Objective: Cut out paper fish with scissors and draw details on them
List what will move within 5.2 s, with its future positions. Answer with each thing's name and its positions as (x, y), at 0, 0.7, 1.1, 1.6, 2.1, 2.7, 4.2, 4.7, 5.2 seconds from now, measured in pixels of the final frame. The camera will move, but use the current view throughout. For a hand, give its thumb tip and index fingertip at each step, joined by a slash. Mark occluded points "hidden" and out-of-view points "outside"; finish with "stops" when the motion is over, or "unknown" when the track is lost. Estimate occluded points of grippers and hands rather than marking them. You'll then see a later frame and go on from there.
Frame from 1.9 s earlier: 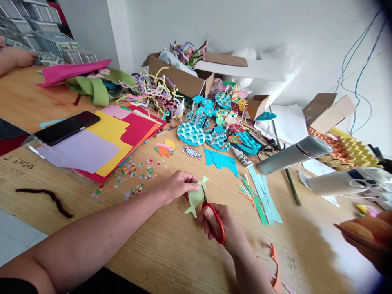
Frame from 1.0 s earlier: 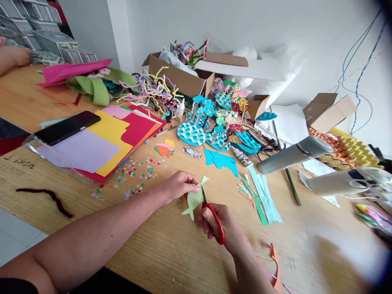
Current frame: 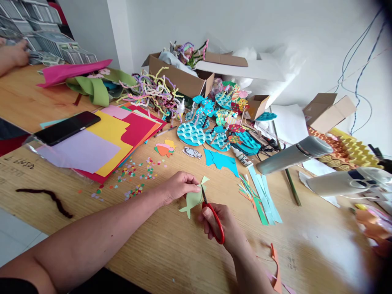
red-handled scissors: (211, 216) (211, 216) (211, 216) (212, 216) (215, 213) (225, 208) (224, 209) (212, 218) (210, 214)
light green paper fish: (192, 199) (192, 200) (191, 200) (189, 195) (196, 185) (198, 178) (200, 181) (196, 173) (198, 175)
left hand: (204, 190)/(201, 193) (204, 192)/(200, 194) (203, 192)/(200, 194) (204, 191)/(200, 193) (201, 188)/(199, 188) (200, 183)/(196, 180) (208, 190)/(205, 192) (203, 181)/(200, 182) (207, 184)/(202, 185)
right hand: (201, 205)/(200, 222) (201, 207)/(202, 224) (201, 206)/(203, 224) (202, 206)/(202, 223) (207, 202)/(203, 219) (219, 194)/(208, 207) (214, 196)/(204, 202) (204, 201)/(197, 223) (202, 200)/(199, 222)

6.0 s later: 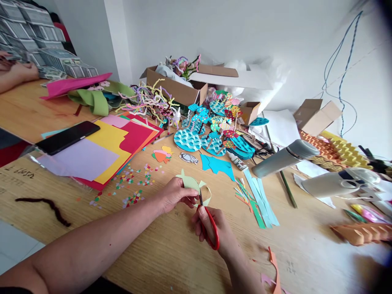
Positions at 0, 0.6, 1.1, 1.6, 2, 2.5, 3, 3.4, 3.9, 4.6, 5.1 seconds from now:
light green paper fish: (189, 182) (189, 182) (189, 182) (189, 182) (189, 182) (193, 182) (194, 179) (194, 180) (195, 184) stops
left hand: (201, 193)/(199, 195) (202, 194)/(199, 195) (202, 194)/(199, 195) (201, 193)/(199, 194) (201, 193)/(199, 194) (201, 193)/(200, 196) (200, 187)/(198, 190) (195, 188)/(193, 186) (194, 193)/(192, 191) stops
right hand: (198, 204)/(194, 225) (197, 205)/(194, 226) (197, 205)/(195, 226) (197, 205)/(196, 227) (197, 205)/(196, 226) (198, 203)/(196, 224) (198, 205)/(195, 225) (200, 210)/(197, 231) (195, 214)/(198, 234) (191, 217)/(198, 235) (193, 216)/(197, 235)

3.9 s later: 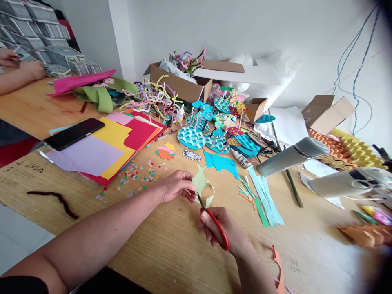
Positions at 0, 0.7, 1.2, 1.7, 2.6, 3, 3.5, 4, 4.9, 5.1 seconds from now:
red-handled scissors: (211, 221) (210, 221) (210, 221) (209, 221) (210, 221) (210, 221) (211, 220) (232, 206) (239, 202) (238, 201)
light green paper fish: (199, 180) (200, 182) (201, 183) (200, 183) (200, 183) (200, 183) (198, 177) (205, 204) (201, 177) (199, 176)
light green paper offcut: (209, 195) (209, 196) (209, 196) (209, 196) (209, 196) (209, 196) (207, 195) (207, 186) (204, 196) (204, 194)
left hand: (198, 190)/(196, 188) (199, 190)/(195, 188) (199, 190)/(194, 189) (199, 191)/(194, 189) (199, 190)/(197, 189) (199, 190)/(196, 189) (198, 183)/(196, 183) (202, 209)/(200, 208) (196, 174)/(192, 176) (195, 173)/(191, 175)
right hand: (199, 210)/(201, 230) (195, 214)/(201, 231) (197, 213)/(200, 231) (196, 214)/(199, 231) (195, 214)/(200, 231) (195, 214)/(200, 230) (198, 214)/(204, 228) (215, 197)/(216, 192) (225, 189)/(225, 191) (225, 189)/(225, 194)

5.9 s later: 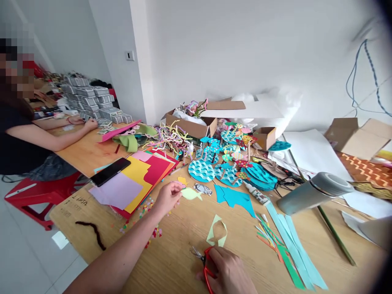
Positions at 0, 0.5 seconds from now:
light green paper fish: (190, 194) (182, 187)
left hand: (185, 194)/(182, 190) (174, 184)/(176, 182)

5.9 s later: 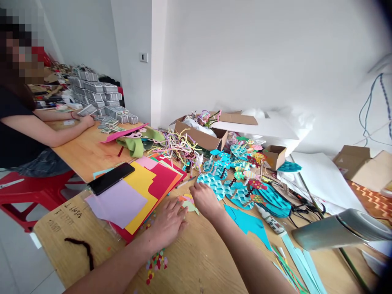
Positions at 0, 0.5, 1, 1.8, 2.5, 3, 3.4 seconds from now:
light green paper fish: (190, 207) (190, 207) (190, 207) (191, 212) (220, 246) (219, 252) (222, 274)
small pile of orange, pink and yellow paper fish: (184, 199) (184, 199) (184, 199) (184, 205) (208, 235) (217, 244) (217, 244)
dark marker pen: (187, 181) (183, 182) (191, 172) (189, 191) (211, 219) (228, 267) outside
left hand: (186, 222)/(188, 210) (183, 216)/(184, 206) (184, 215)/(182, 210) (183, 218)/(182, 214) (183, 209)/(182, 211) (211, 275)/(215, 256) (211, 275)/(215, 256)
right hand: (194, 192)/(192, 194) (183, 184)/(183, 183) (189, 185)/(189, 183) (187, 201)/(188, 198) (216, 242)/(216, 233) (237, 272)/(225, 257) outside

